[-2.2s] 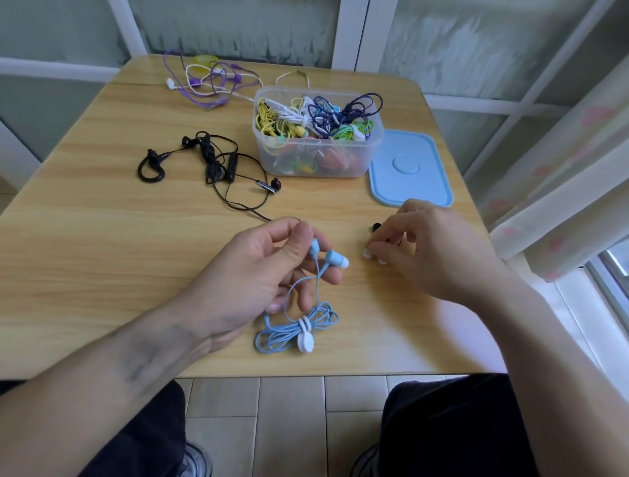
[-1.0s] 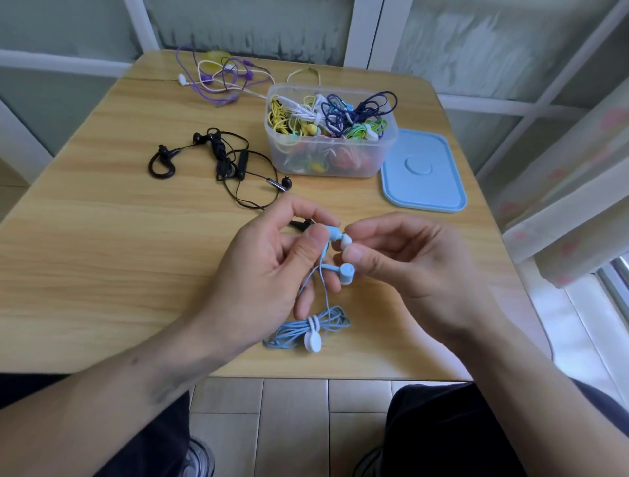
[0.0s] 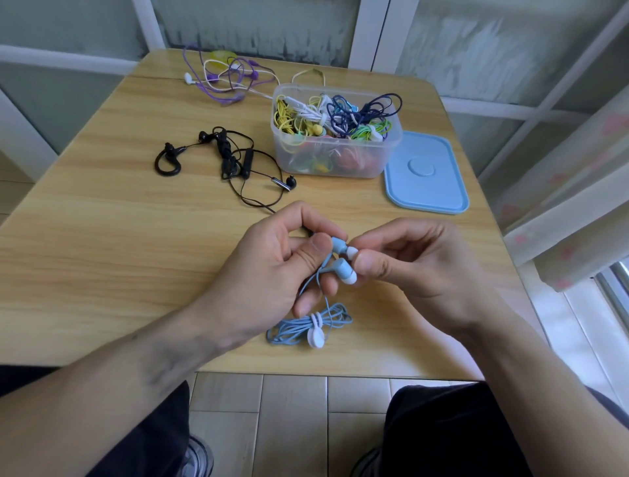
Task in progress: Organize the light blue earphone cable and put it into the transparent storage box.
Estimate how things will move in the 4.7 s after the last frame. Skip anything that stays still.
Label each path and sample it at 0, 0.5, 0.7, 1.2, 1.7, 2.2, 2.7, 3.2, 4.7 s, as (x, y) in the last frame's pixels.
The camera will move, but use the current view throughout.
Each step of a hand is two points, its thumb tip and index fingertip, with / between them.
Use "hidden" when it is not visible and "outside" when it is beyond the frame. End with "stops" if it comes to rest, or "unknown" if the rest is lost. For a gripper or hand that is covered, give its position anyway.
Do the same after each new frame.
light blue earphones: (314, 307) (315, 310) (312, 310) (308, 318) (309, 322) (318, 329) (324, 309) (327, 299) (288, 95)
black ear-hook earphones: (248, 163) (248, 163) (248, 163) (248, 163) (248, 163) (248, 163) (248, 163) (248, 163) (267, 203)
white silicone ear tip: (352, 253) (350, 250) (350, 249) (348, 260) (349, 264) (343, 240) (339, 234) (335, 218) hidden
left hand: (329, 232)/(336, 242) (332, 234)/(338, 241) (332, 235)/(338, 243) (333, 243)/(335, 254) (337, 252)/(339, 260) (344, 267)/(344, 244) (327, 228)/(337, 234) (317, 210)/(328, 211) (222, 136)/(260, 121)
right hand: (358, 265)/(349, 251) (359, 256)/(345, 252) (355, 256)/(337, 248) (361, 270)/(348, 261) (355, 271)/(354, 264) (345, 244)/(347, 217) (343, 242)/(341, 224) (356, 224)/(344, 201) (293, 100)/(309, 124)

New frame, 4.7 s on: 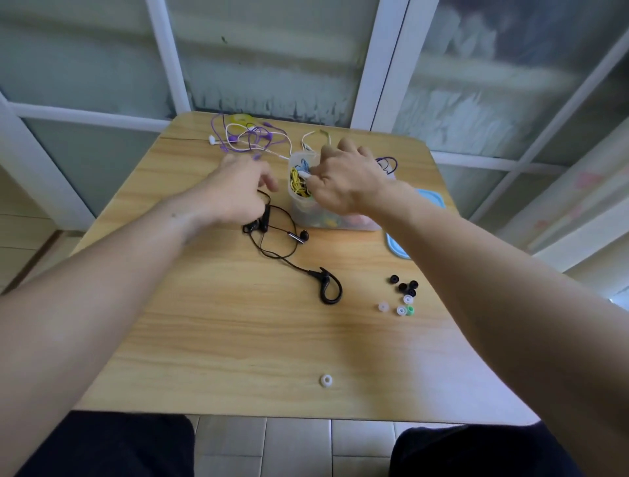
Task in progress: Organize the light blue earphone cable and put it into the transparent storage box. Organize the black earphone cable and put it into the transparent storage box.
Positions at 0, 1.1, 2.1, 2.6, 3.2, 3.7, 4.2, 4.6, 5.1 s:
black bundled earphones: (265, 220) (235, 229) (235, 220) (245, 216) (290, 164) (311, 165) (307, 263) (304, 267) (281, 305)
black ear-hook earphones: (285, 256) (261, 236) (216, 182) (209, 193) (215, 190) (248, 209) stops
black silicone ear tip: (393, 279) (393, 279) (393, 279) (393, 279) (393, 279) (393, 279) (393, 279) (393, 279) (390, 264)
left hand: (247, 198)/(278, 183) (267, 194)/(240, 186) (209, 151)/(215, 175) (213, 164)/(211, 177) (202, 173)/(203, 182) (265, 177)/(292, 225) (295, 220)/(305, 221) (300, 225)/(313, 216) (304, 220)/(323, 238)
right hand: (308, 169)/(320, 184) (300, 202)/(296, 183) (283, 246)/(285, 225) (242, 228)/(255, 228) (316, 163)/(313, 167) (343, 157)/(328, 161) (301, 287)/(293, 238) (407, 256)/(403, 261) (391, 274)/(393, 278)

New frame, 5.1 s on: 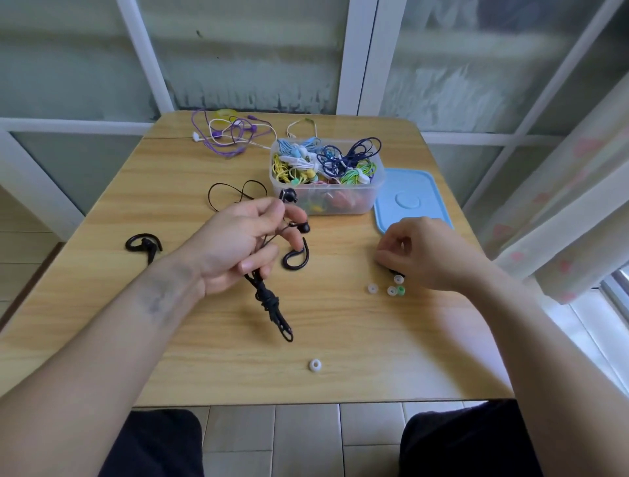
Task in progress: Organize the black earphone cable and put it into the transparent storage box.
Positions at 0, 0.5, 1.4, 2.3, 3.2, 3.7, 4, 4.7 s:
black bundled earphones: (267, 293) (270, 295) (281, 308) (280, 311) (252, 323) (250, 329) (250, 325) (257, 332)
black silicone ear tip: (376, 244) (369, 225) hidden (322, 245) (323, 244) (325, 251) (323, 248) (323, 246)
left hand: (284, 206)/(304, 223) (290, 227)/(306, 227) (309, 234)/(317, 235) (310, 237)/(318, 237) (308, 242)/(315, 246) (315, 249)/(322, 245) (314, 243)/(317, 244) (315, 246)/(319, 255)
right hand: (380, 256)/(383, 260) (365, 233)/(372, 227) (334, 233)/(332, 237) (332, 252)/(325, 236) (331, 251)/(324, 246) (330, 253)/(323, 247) (329, 250)/(320, 243) (327, 249)/(327, 239)

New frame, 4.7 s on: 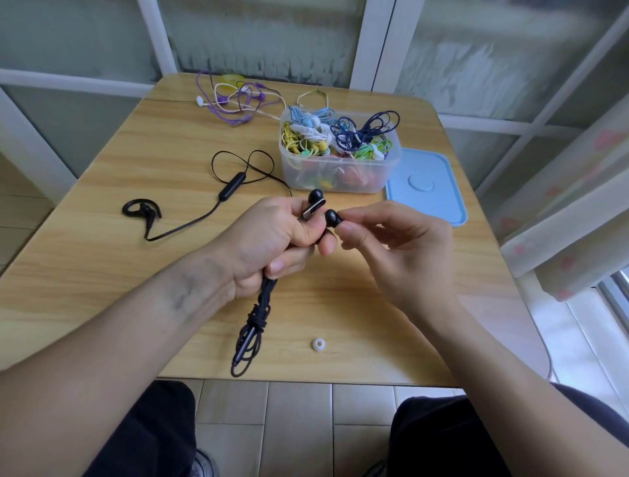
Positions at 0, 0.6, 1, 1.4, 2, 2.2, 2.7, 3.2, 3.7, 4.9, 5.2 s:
black bundled earphones: (260, 307) (277, 304) (278, 304) (279, 305) (287, 304) (286, 305) (286, 306) (288, 301) (285, 298) (284, 305) (283, 297)
black silicone ear tip: (336, 220) (338, 228) (332, 230) (332, 230) (321, 253) (317, 261) (328, 262) (339, 264) (331, 262) (327, 283) (329, 270)
black silicone ear tip: hidden (404, 251) (404, 251) (403, 247) (349, 223) (348, 221) (346, 222) (348, 221) (345, 223) (346, 238) (348, 228)
left hand: (326, 221)/(330, 231) (329, 209)/(335, 222) (328, 218)/(343, 215) (325, 221)/(342, 220) (336, 232)/(338, 219) (336, 232)/(335, 220) (332, 217)/(340, 209) (338, 222)/(345, 212) (331, 221)/(339, 212) (340, 239)/(349, 228) (337, 230)/(344, 217)
right hand: (340, 225)/(341, 213) (381, 212)/(380, 209) (420, 248)/(407, 243) (403, 242)/(403, 246) (342, 237)/(350, 221) (339, 233)/(349, 218) (340, 235)/(346, 217) (349, 232)/(354, 217) (353, 227)/(348, 210) (355, 245)/(346, 235) (356, 237)/(341, 225)

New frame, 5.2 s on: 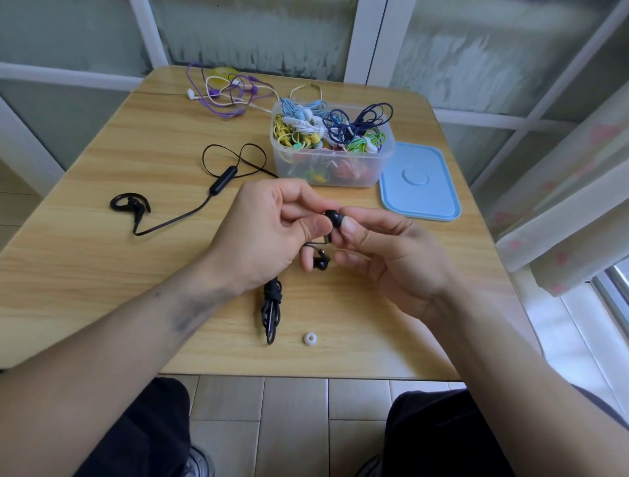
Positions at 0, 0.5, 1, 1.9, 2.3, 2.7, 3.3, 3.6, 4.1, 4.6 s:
black bundled earphones: (273, 291) (272, 285) (267, 286) (255, 289) (272, 275) (262, 281) (262, 284) (275, 276) (263, 279) (335, 146)
black silicone ear tip: (320, 264) (320, 257) (320, 265) (307, 245) (315, 259) (311, 258) (315, 254) (320, 252) (319, 246) (354, 95)
black silicone ear tip: (338, 220) (340, 209) (345, 222) (336, 207) (340, 201) (336, 206) (334, 200) (340, 195) (335, 187) (327, 39)
left hand: (328, 223)/(335, 210) (328, 213)/(334, 198) (330, 224)/(343, 209) (320, 207)/(334, 196) (326, 200)/(336, 186) (328, 211)/(338, 196) (329, 203)/(339, 188) (335, 196)/(338, 183) (324, 190)/(334, 175) (325, 42)/(328, 51)
right hand: (347, 230)/(332, 218) (346, 215)/(347, 203) (350, 224)/(344, 216) (344, 211)/(330, 205) (340, 211)/(342, 193) (338, 217)/(338, 204) (346, 196)/(335, 205) (345, 205)/(345, 185) (340, 192)/(337, 180) (300, 186)/(305, 179)

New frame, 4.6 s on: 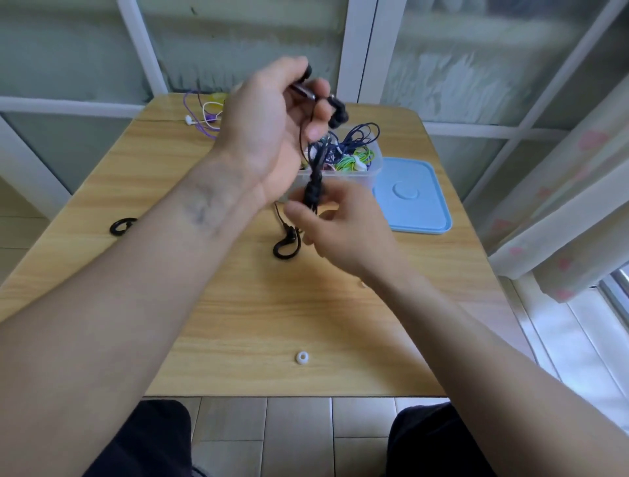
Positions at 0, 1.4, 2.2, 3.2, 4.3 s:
black bundled earphones: (314, 172) (311, 141) hidden (326, 131) (326, 131)
black ear-hook earphones: (283, 236) (283, 236) (217, 197) (236, 93) (276, 201)
left hand: (305, 73)/(307, 83) (299, 146)/(305, 137) (252, 166)/(225, 165) (232, 45)/(232, 57) (282, 168)/(286, 186)
right hand: (289, 206)/(294, 199) (324, 138)/(338, 173) (292, 131)/(279, 126) (261, 166)/(258, 207) (283, 189)/(291, 191)

